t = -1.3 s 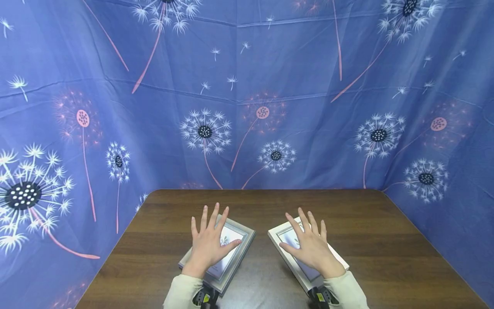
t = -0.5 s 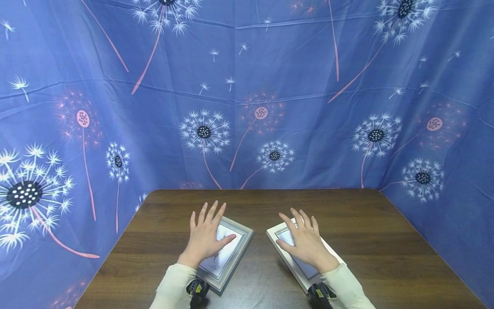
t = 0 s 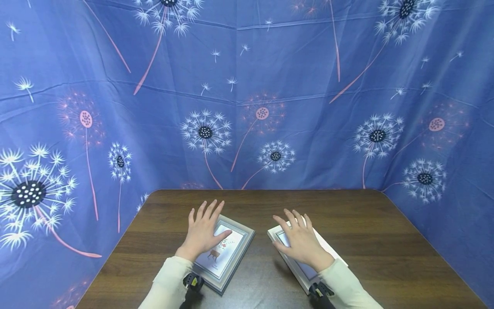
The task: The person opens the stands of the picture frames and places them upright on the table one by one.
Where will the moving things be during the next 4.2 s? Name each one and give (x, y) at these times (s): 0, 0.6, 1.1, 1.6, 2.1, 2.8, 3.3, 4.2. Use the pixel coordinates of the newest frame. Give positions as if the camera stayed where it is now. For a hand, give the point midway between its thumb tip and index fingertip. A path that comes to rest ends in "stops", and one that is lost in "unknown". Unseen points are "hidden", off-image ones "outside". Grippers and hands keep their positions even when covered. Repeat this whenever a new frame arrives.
left hand: (231, 218) (231, 215) (232, 215) (235, 216) (236, 220) (237, 226) (237, 227) (236, 223)
right hand: (280, 231) (274, 232) (268, 234) (262, 238) (258, 244) (254, 253) (253, 254) (261, 248)

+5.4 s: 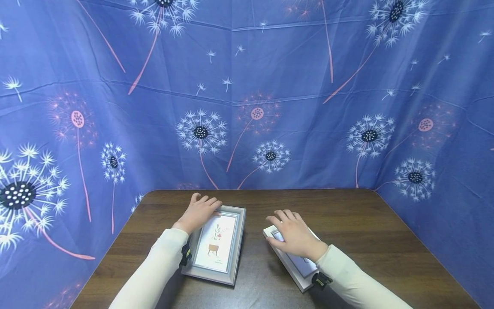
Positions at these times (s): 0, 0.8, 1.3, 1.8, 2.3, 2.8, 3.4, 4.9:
silver-gray picture frame with a plant print: (215, 244) (219, 241) (221, 239) (222, 240) (223, 239) (227, 235) (228, 229) (233, 226)
right hand: (272, 231) (286, 225) (293, 224) (300, 223) (302, 223) (303, 221) (306, 219) (304, 216)

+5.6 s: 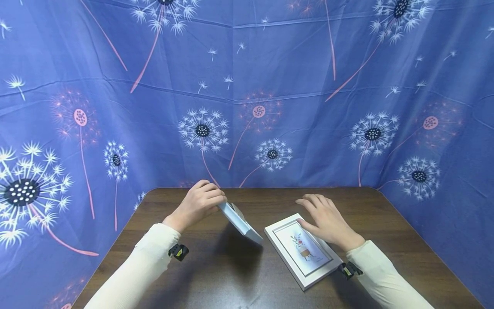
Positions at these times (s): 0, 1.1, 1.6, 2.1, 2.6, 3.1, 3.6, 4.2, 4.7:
silver-gray picture frame with a plant print: (239, 223) (246, 220) (248, 222) (250, 224) (251, 226) (253, 226) (256, 226) stops
left hand: (225, 203) (224, 204) (227, 206) (228, 208) (230, 209) (231, 210) (235, 211) stops
right hand: (304, 212) (302, 212) (299, 214) (296, 215) (291, 215) (284, 218) (278, 219) (273, 218) (272, 216)

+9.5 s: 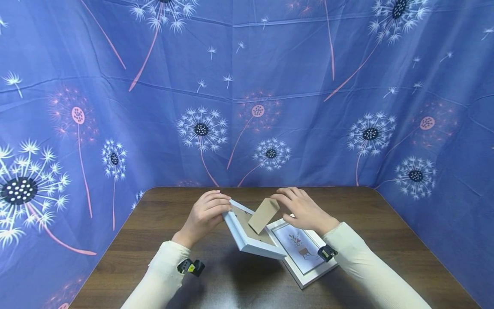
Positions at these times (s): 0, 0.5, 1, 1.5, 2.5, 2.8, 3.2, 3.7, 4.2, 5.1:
silver-gray picture frame with a plant print: (252, 229) (250, 232) (247, 233) (245, 232) (241, 229) (239, 227) stops
left hand: (235, 212) (234, 212) (233, 211) (234, 208) (235, 208) (236, 207) (235, 205) (236, 204) (237, 202) (241, 200)
right hand: (283, 207) (288, 208) (291, 207) (294, 207) (299, 208) (299, 209) (300, 210) (298, 214) (296, 217) (292, 224)

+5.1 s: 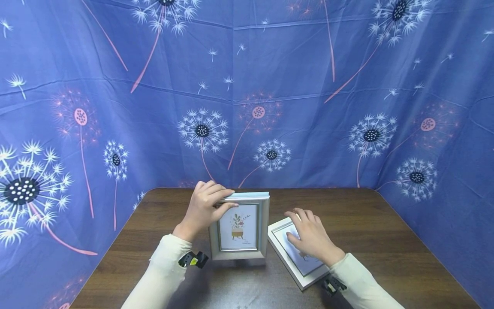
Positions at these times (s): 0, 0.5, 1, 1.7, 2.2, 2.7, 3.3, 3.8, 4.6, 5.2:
silver-gray picture frame with a plant print: (238, 227) (238, 228) (238, 227) (238, 226) (238, 226) (239, 226) (237, 225) (234, 222) (225, 215) (219, 210)
left hand: (240, 201) (240, 199) (240, 197) (239, 195) (239, 194) (240, 194) (239, 193) (236, 190) (227, 184) (221, 179)
right hand: (292, 226) (288, 229) (283, 234) (274, 243) (271, 246) (271, 247) (268, 247) (264, 244) (255, 238) (248, 231)

